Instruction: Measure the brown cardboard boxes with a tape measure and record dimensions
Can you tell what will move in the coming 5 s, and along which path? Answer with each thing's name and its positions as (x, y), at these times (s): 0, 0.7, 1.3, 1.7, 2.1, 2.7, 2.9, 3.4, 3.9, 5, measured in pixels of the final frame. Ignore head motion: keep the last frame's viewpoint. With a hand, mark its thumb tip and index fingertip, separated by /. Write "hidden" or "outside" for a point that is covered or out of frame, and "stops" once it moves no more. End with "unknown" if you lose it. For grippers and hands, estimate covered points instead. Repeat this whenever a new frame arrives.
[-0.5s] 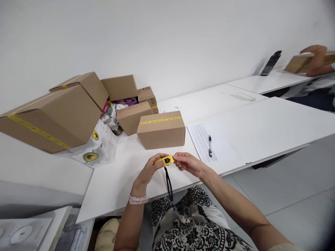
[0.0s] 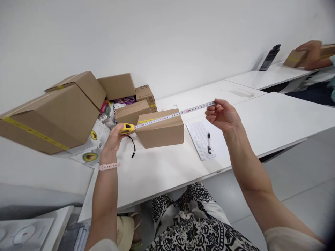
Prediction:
yellow tape measure: (127, 129) (127, 127) (128, 127) (135, 141) (135, 134) (137, 145) (137, 145) (137, 146) (128, 152) (132, 151)
brown cardboard box with yellow tape: (160, 129) (160, 129) (160, 129) (159, 129) (164, 138) (169, 147) stops
left hand: (123, 124)/(127, 126) (124, 121)/(126, 125) (126, 120)/(128, 124) (133, 138)/(134, 137) (133, 130)/(133, 134) (134, 139)/(135, 143) (135, 139)/(135, 142) (134, 140)/(134, 144) (126, 146)/(129, 151) (134, 146)/(138, 147)
right hand: (212, 98)/(217, 107) (182, 115)/(185, 117) (179, 118)/(182, 121) (187, 136)/(188, 140) (187, 123)/(191, 128) (190, 131)/(192, 134) (190, 131)/(194, 135) (190, 132)/(195, 137) (188, 133)/(194, 137) (189, 133)/(193, 133)

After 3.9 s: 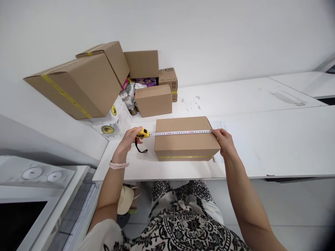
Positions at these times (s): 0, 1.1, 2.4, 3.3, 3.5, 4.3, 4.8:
left hand: (143, 127)/(144, 133) (150, 129)/(153, 131) (153, 135)/(152, 135) stops
right hand: (210, 129)/(216, 135) (211, 130)/(215, 130) (212, 131)/(215, 129) (211, 131)/(215, 129) (212, 130)/(214, 128) (213, 129)/(217, 129) (216, 123)/(218, 123)

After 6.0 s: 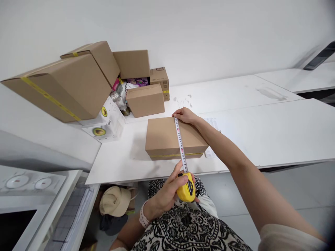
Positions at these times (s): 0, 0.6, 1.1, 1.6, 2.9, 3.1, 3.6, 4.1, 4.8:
yellow tape measure: (186, 188) (182, 191) (183, 191) (180, 183) (169, 176) (146, 178) (144, 164) (124, 145) (130, 142)
brown cardboard box with yellow tape: (175, 138) (175, 138) (175, 138) (175, 138) (175, 138) (175, 138) (175, 138) (157, 136) (173, 130)
left hand: (188, 177)/(188, 159) (187, 182)/(183, 161) (188, 182)/(185, 162) (182, 171)/(187, 162) (171, 166)/(170, 170) (146, 164)/(145, 168) (146, 151)/(142, 153) (128, 137)/(123, 138) (133, 129)/(130, 131)
right hand: (174, 116)/(173, 118) (173, 119)/(175, 119) (177, 118)/(177, 118) (175, 118)/(175, 117) (186, 137)/(179, 132) (213, 137)/(208, 128) (193, 148)/(192, 140) (180, 166)/(182, 153) (199, 131)/(204, 118)

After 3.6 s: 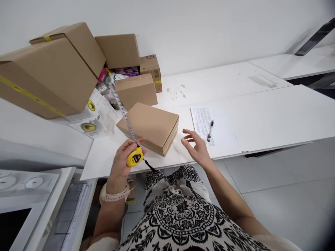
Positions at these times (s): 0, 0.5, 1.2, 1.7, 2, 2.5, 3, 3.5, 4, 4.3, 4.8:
yellow tape measure: (135, 158) (115, 141) (119, 137) (143, 158) (156, 141) (163, 131) (162, 137) (170, 138) stops
brown cardboard box with yellow tape: (150, 128) (149, 130) (163, 122) (158, 117) stops
left hand: (136, 145)/(133, 147) (119, 132)/(115, 133) (121, 123)/(118, 125) (153, 142)/(150, 147) (164, 128)/(159, 132) (167, 119)/(166, 122) (164, 124)/(164, 125) (174, 125)/(171, 125) (174, 126)/(170, 124) stops
right hand: (184, 140)/(183, 131) (173, 157)/(175, 145) (189, 122)/(195, 109) (180, 106)/(179, 97) (166, 95)/(159, 91) (166, 95)/(163, 96) (163, 97)/(161, 100) (164, 98)/(161, 101) (165, 98)/(161, 100) (165, 98)/(161, 100) (163, 91)/(162, 92)

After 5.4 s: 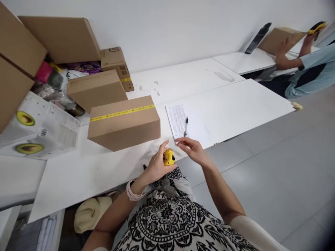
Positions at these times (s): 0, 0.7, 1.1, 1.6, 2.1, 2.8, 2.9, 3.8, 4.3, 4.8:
black and clear pen: (186, 127) (194, 120) (210, 121) (203, 123) (204, 118) stops
yellow tape measure: (169, 158) (175, 139) (183, 135) (176, 132) stops
left hand: (176, 165)/(168, 140) (174, 141)/(178, 130) (182, 136)/(185, 126) (193, 138)/(192, 130) (195, 140)/(192, 130) stops
right hand: (179, 143)/(176, 141) (196, 119)/(193, 116) (208, 112)/(201, 114) (190, 119)/(193, 120) (192, 120)/(195, 123) stops

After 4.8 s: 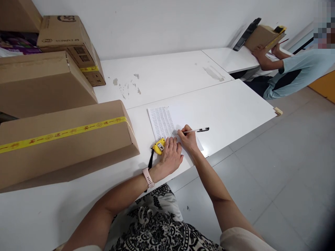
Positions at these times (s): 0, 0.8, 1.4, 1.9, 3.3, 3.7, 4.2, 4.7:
black and clear pen: (194, 130) (195, 131) (195, 130) (195, 131) (173, 138) stops
yellow tape measure: (160, 146) (160, 146) (160, 146) (160, 146) (164, 152) (137, 212) (112, 245) outside
left hand: (183, 155)/(179, 143) (183, 155)/(178, 143) (183, 155)/(179, 143) (183, 155)/(179, 143) (168, 158)/(161, 142) (133, 224)/(139, 195) outside/(122, 218) (13, 232)/(36, 207)
right hand: (179, 131)/(184, 135) (180, 131)/(184, 135) (180, 131)/(184, 135) (181, 131)/(185, 134) (185, 129)/(180, 123) (140, 203)/(143, 202) outside/(122, 235) (144, 177)/(146, 175)

